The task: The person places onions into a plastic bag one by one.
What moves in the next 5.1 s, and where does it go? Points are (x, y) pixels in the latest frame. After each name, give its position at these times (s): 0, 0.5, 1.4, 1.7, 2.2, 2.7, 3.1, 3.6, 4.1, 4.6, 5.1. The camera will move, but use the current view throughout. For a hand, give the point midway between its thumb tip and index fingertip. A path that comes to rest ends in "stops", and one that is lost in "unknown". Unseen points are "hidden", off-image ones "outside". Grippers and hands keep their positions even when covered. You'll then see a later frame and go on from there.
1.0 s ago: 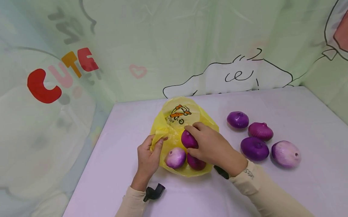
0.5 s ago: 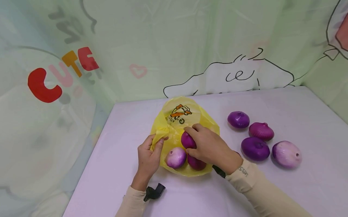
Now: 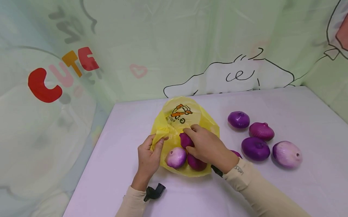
flattish magenta onion: (235, 156) (235, 156) (235, 156) (235, 156) (230, 163) (230, 163) (230, 162) (229, 160) (224, 157) (215, 152) (203, 148)
right hand: (193, 140) (195, 141) (225, 149) (228, 155) (230, 161) (229, 162) (230, 161) (228, 158) (225, 154) (216, 149) (206, 146)

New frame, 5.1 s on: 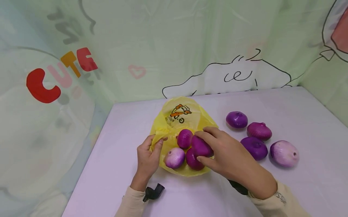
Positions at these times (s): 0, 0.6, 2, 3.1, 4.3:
flattish magenta onion: (202, 145) (193, 143) (178, 139) (173, 140) (167, 145)
right hand: (204, 145) (196, 141) (180, 141) (178, 140) (185, 139)

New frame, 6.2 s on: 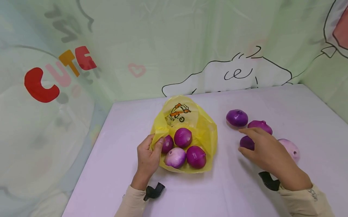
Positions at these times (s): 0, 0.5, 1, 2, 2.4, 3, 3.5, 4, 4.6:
dark purple onion: (250, 144) (247, 147) (243, 148) (241, 143) (239, 141) (234, 138) (225, 135) (212, 134) (194, 134)
right hand: (246, 140) (248, 146) (246, 149) (243, 142) (241, 140) (235, 137) (227, 135) (214, 135) (198, 135)

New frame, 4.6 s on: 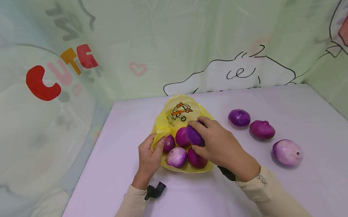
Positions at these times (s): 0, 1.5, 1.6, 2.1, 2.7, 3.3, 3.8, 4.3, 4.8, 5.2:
dark purple onion: (196, 134) (192, 117) (191, 118) stops
right hand: (200, 135) (197, 125) (197, 125) (202, 125) (240, 126) (271, 133) (280, 140) (284, 145) stops

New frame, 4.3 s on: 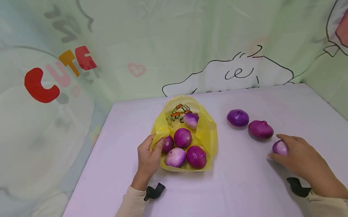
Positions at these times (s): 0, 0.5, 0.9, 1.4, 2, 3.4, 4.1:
pale purple-white onion: (282, 149) (281, 149) (280, 147) (279, 145) (275, 143) (261, 137) (252, 133)
right hand: (282, 145) (282, 146) (281, 144) (279, 141) (275, 138) (260, 134) (251, 130)

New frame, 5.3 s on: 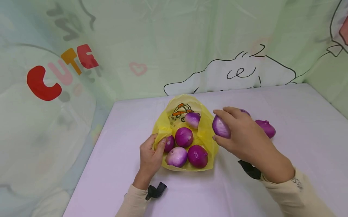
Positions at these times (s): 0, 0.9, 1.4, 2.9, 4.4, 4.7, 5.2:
pale purple-white onion: (222, 127) (198, 131) (187, 134) (177, 126) (182, 118) stops
right hand: (222, 126) (198, 130) (189, 134) (181, 128) (209, 124) (225, 121) (248, 120)

